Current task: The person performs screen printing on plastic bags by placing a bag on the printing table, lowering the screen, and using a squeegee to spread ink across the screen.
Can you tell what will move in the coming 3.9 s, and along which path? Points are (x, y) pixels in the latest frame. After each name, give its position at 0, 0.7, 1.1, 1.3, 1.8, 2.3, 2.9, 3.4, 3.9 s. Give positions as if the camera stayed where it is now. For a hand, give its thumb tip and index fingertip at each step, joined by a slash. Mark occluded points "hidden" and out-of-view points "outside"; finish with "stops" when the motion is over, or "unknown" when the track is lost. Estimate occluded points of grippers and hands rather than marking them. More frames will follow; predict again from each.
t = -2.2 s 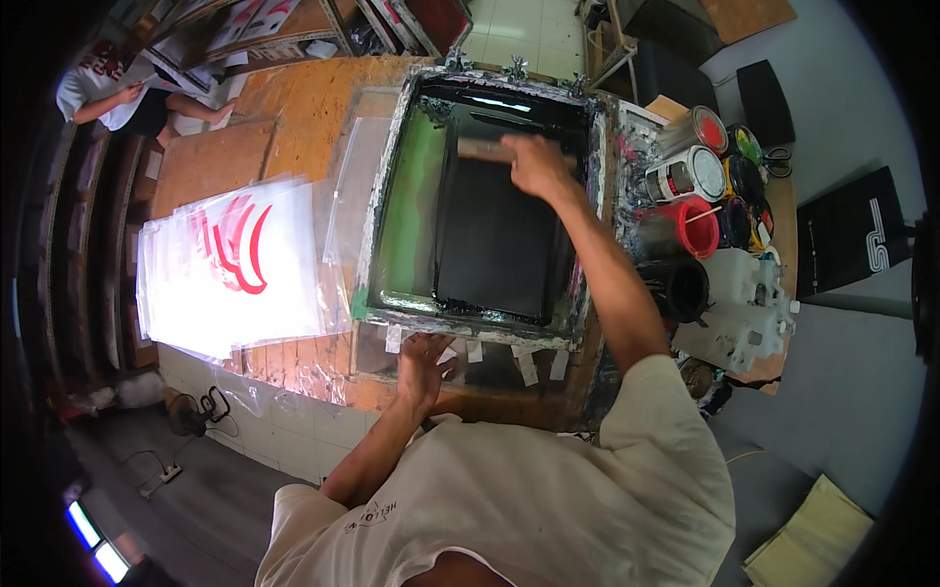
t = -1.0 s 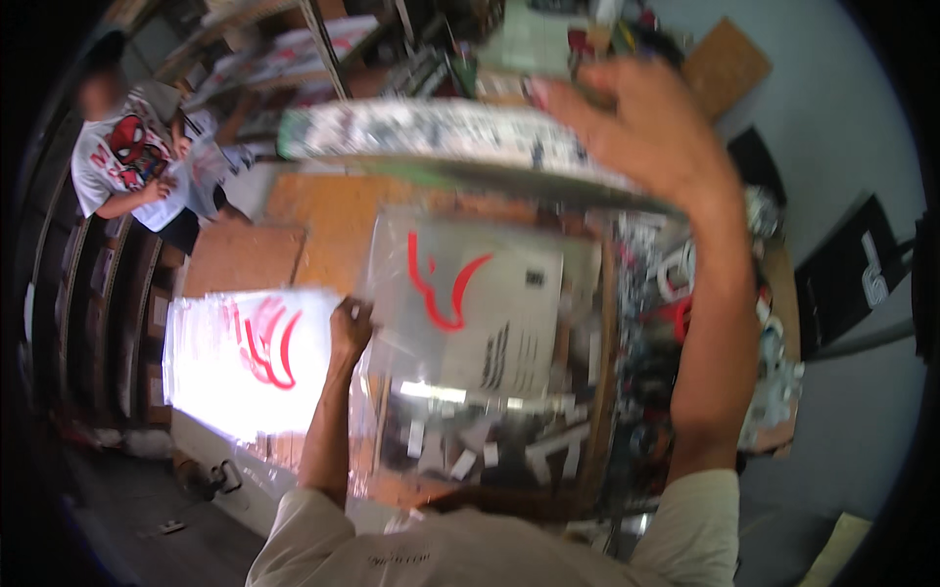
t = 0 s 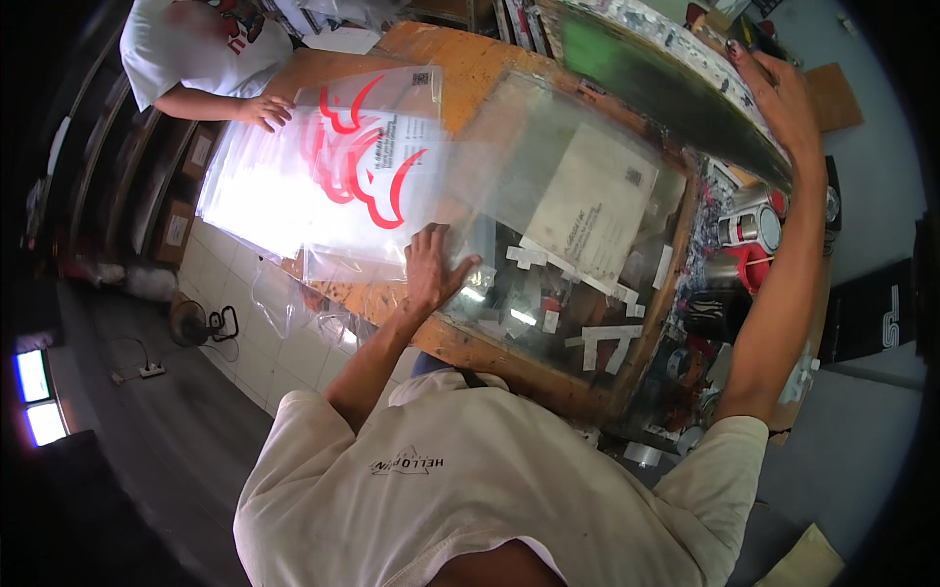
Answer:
screen printing frame: (676, 85) (696, 115) (693, 102) (692, 95) (688, 77) (603, 189) (589, 201) (590, 196) (588, 203)
wooden squeegee: (723, 41) hidden hidden hidden hidden (619, 236) (627, 157) (570, 285) (589, 239)
clear plastic bag with red logo: (379, 213) (534, 183) (579, 183) (575, 181) (566, 177) hidden hidden hidden hidden
left hand: (462, 250)/(456, 240) (593, 239)/(594, 200) (584, 242)/(584, 203) unknown
right hand: (731, 50)/(744, 69) (721, 12)/(760, 75) unknown

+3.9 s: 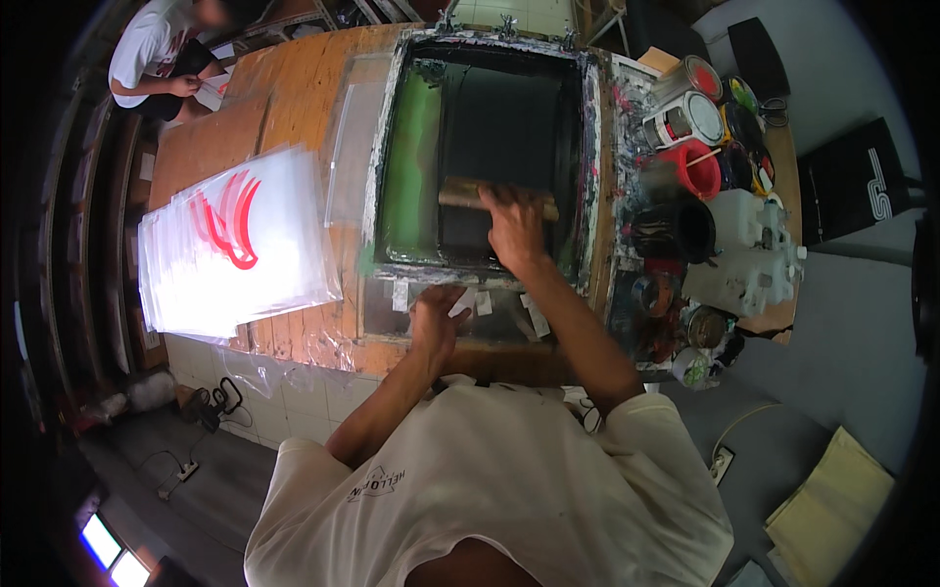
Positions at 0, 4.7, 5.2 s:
screen printing frame: (485, 161) (454, 25) (479, 158)
wooden squeegee: (498, 200) hidden (489, 230)
left hand: (440, 289)/(447, 285) (490, 227)/(474, 185) (433, 267)/(444, 265)
right hand: (502, 217)/(485, 186) outside (513, 253)/(492, 220)

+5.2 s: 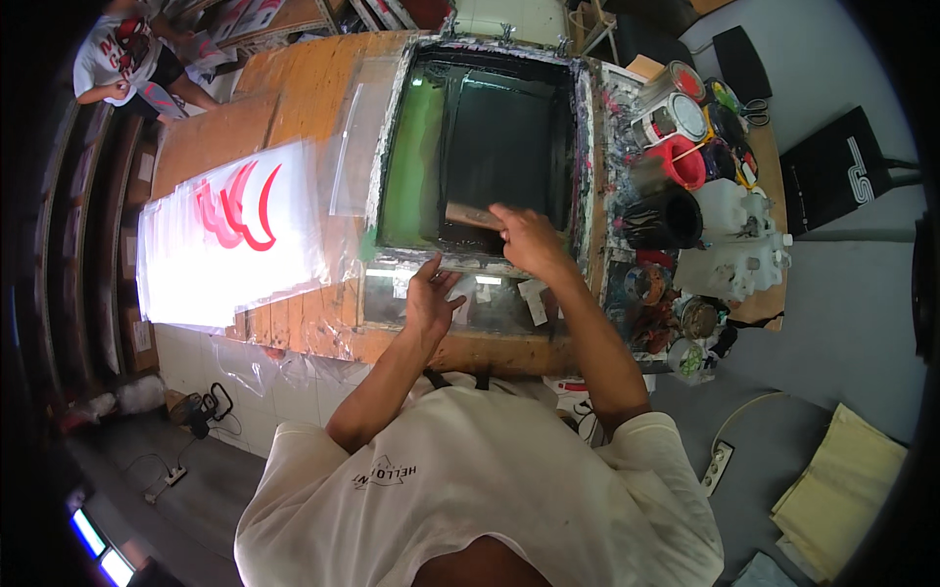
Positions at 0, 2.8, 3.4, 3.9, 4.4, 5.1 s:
screen printing frame: (477, 154) (527, 5) (553, 21) hidden hidden (480, 150)
wooden squeegee: (488, 220) outside hidden hidden hidden (516, 105)
clear plastic bag with red logo: (257, 227) (269, 237) (395, 168) (453, 145) (450, 147) hidden
left hand: (433, 256)/(442, 258) (338, 260)/(321, 239) (472, 189)/(460, 152) (484, 213)/(468, 172) (485, 225)/(472, 185) (433, 265)/(444, 273)
right hand: (511, 242)/(490, 211) outside outside unknown

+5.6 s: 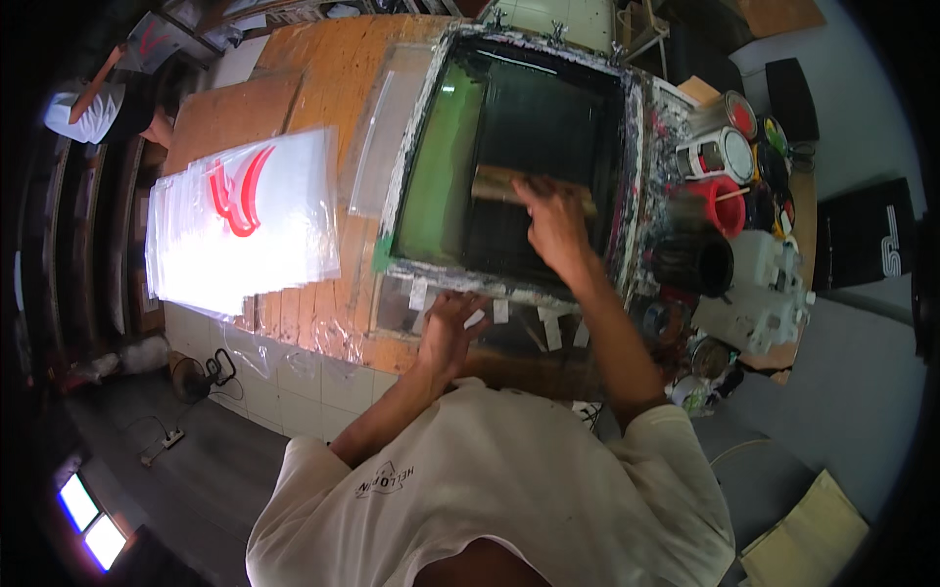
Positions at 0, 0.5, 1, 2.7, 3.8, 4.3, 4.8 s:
screen printing frame: (511, 166) (517, 165) (519, 167) hidden (650, 58) hidden hidden
wooden squeegee: (532, 191) (519, 274) (544, 128) hidden hidden hidden hidden
clear plastic bag with red logo: hidden hidden hidden (387, 143) (317, 177) stops
clear plastic bag with red logo: (257, 213) (257, 213) (257, 213) (257, 213) (452, 164) (507, 152) (495, 164)
left hand: (458, 296)/(463, 293) (458, 284)/(471, 278) (454, 292)/(463, 289) (289, 155)/(284, 159) (538, 205)/(534, 162) (508, 230)/(498, 191) (511, 242)/(499, 199)
right hand: (536, 217)/(517, 180) (520, 289)/(506, 260) (541, 147)/(530, 116) unknown

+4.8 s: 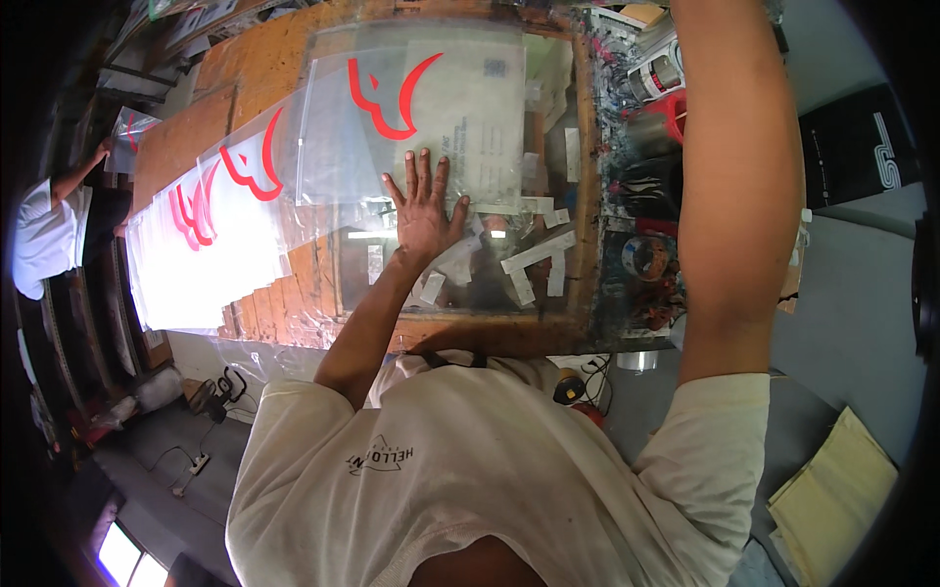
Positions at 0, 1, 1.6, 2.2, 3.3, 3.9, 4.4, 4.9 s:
screen printing frame: hidden (448, 116) (456, 123) (445, 116) outside outside outside outside
wooden squeegee: hidden (461, 213) (479, 76) (476, 221) hidden hidden hidden hidden
clear plastic bag with red logo: (411, 120) hidden hidden hidden (271, 142) (183, 218) (183, 218) hidden
clear plastic bag with red logo: hidden hidden hidden hidden hidden (389, 123) (415, 116) (410, 117)
left hand: (463, 199)/(442, 157) (403, 243)/(413, 239) (402, 260)/(411, 258) (386, 257)/(401, 246) (212, 180)/(201, 187) (468, 160)/(455, 120) (462, 186)/(440, 147) (465, 193)/(447, 155)

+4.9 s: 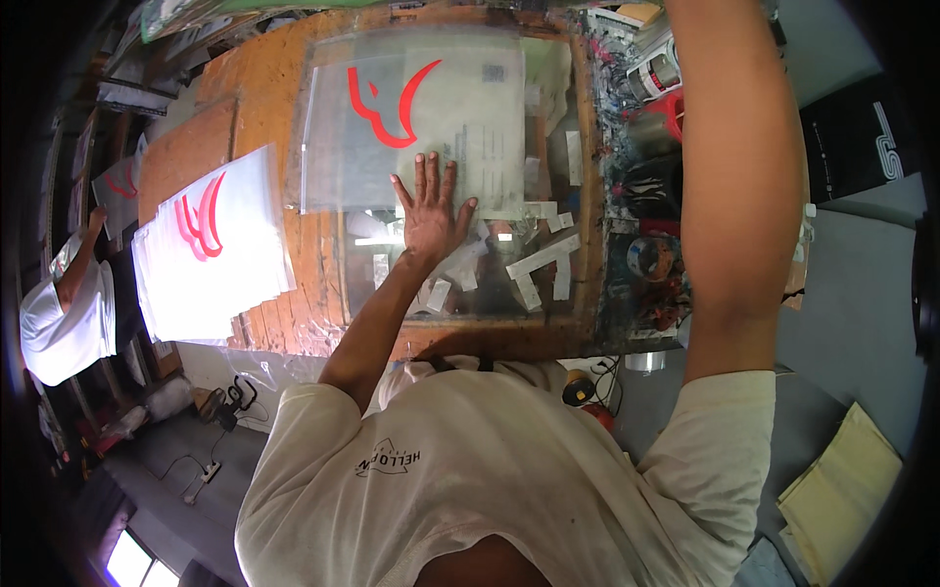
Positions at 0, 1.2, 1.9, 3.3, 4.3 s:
screen printing frame: (206, 15) (456, 128) (450, 126) (443, 126) outside
wooden squeegee: hidden (492, 36) (476, 230) (472, 227) hidden
clear plastic bag with red logo: (413, 125) hidden hidden hidden (385, 130)
left hand: (470, 200)/(450, 162) (412, 265)/(422, 269) (418, 257)/(432, 247) (407, 265)/(416, 255) (292, 149)/(294, 157)
right hand: outside (509, 45)/(495, 24) (491, 259)/(467, 229) (490, 247)/(474, 218) outside

